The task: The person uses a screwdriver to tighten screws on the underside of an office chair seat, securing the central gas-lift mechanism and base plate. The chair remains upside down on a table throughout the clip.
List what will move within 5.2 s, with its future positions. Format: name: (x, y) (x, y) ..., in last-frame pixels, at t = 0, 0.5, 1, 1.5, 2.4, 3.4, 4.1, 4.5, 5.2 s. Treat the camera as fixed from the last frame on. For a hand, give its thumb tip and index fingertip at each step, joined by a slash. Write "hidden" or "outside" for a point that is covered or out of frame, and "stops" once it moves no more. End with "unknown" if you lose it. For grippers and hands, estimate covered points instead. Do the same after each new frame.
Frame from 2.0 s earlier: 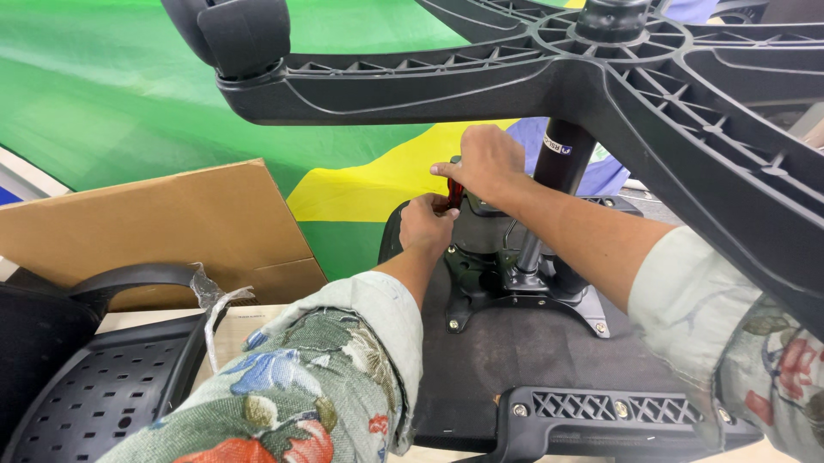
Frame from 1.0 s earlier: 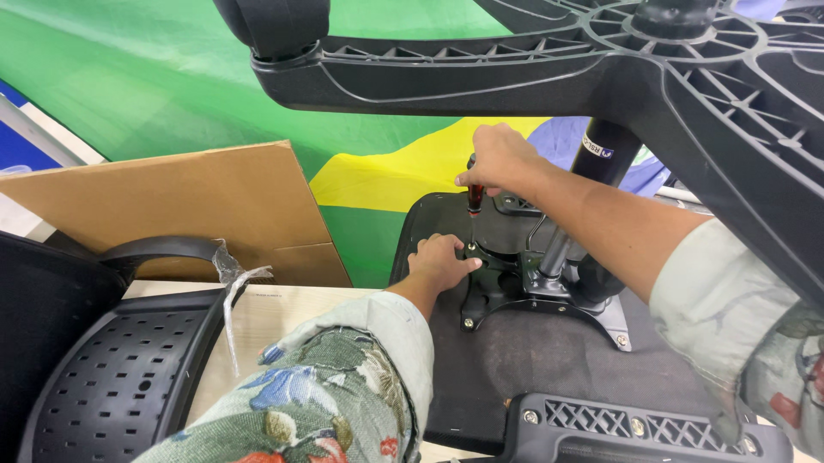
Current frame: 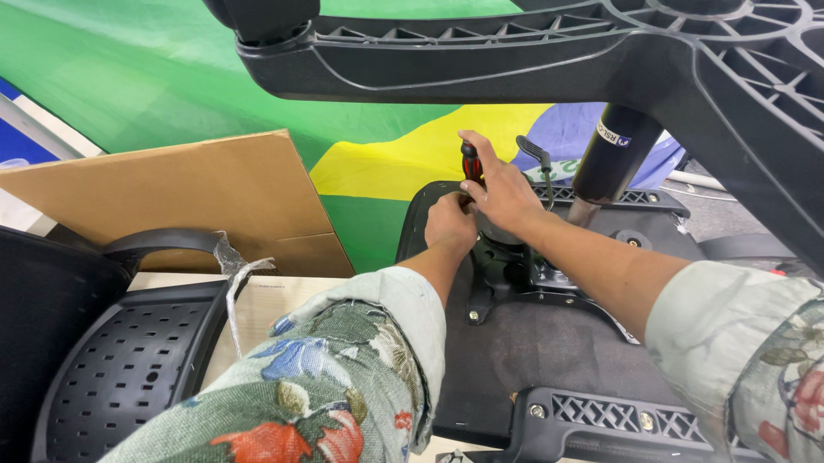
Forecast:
red and black handled screwdriver: (472, 180) (471, 183) (476, 192) (484, 190) (478, 179) (479, 197) (478, 194) (481, 201) (481, 200)
left hand: (475, 207)/(470, 205) (429, 267)/(381, 257) (435, 269)/(418, 240) (455, 255)/(446, 239) (499, 192)/(479, 181) (435, 285)/(380, 296) (431, 284)/(395, 308) stops
right hand: (464, 188)/(466, 131) (466, 194)/(460, 137) (465, 156)/(476, 140) (469, 160)/(501, 138) (456, 161)/(500, 146) (490, 192)/(474, 173) (487, 194)/(474, 178) (479, 195)/(490, 190) (486, 202)/(494, 191)

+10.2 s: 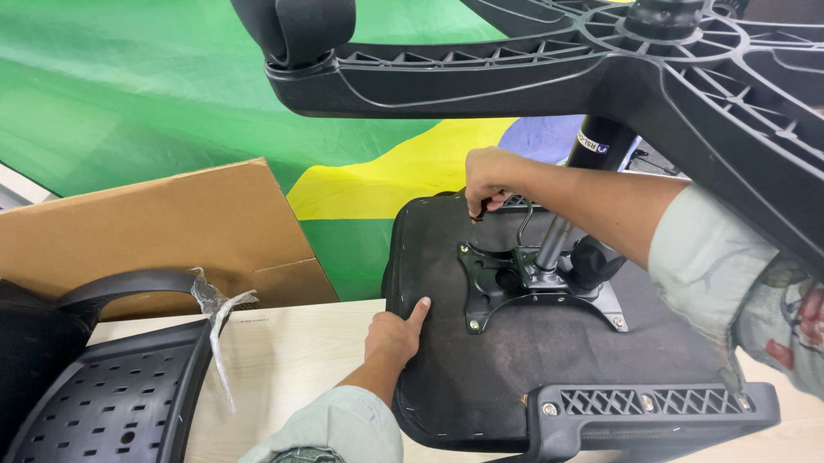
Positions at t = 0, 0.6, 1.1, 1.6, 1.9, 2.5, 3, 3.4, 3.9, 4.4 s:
red and black handled screwdriver: (476, 213) (474, 211) (478, 212) (469, 213) (476, 209) (483, 213) (495, 224) (504, 269) (633, 333) (792, 462)
left hand: (428, 298)/(388, 328) (429, 298)/(388, 328) (426, 299)/(387, 329) (426, 299)/(385, 328) (423, 300)/(384, 329) (422, 302)/(385, 330) (410, 329)/(384, 357) (409, 337)/(392, 372) (429, 327)/(392, 322) (570, 368)/(552, 341)
right hand: (474, 216)/(480, 208) (479, 218)/(476, 207) (475, 214)/(474, 215) (474, 214)/(470, 209) (471, 212)/(474, 212) (479, 218)/(492, 210) (491, 228)/(505, 222) (506, 279)/(515, 269) (641, 360)/(651, 339) (792, 449)/outside

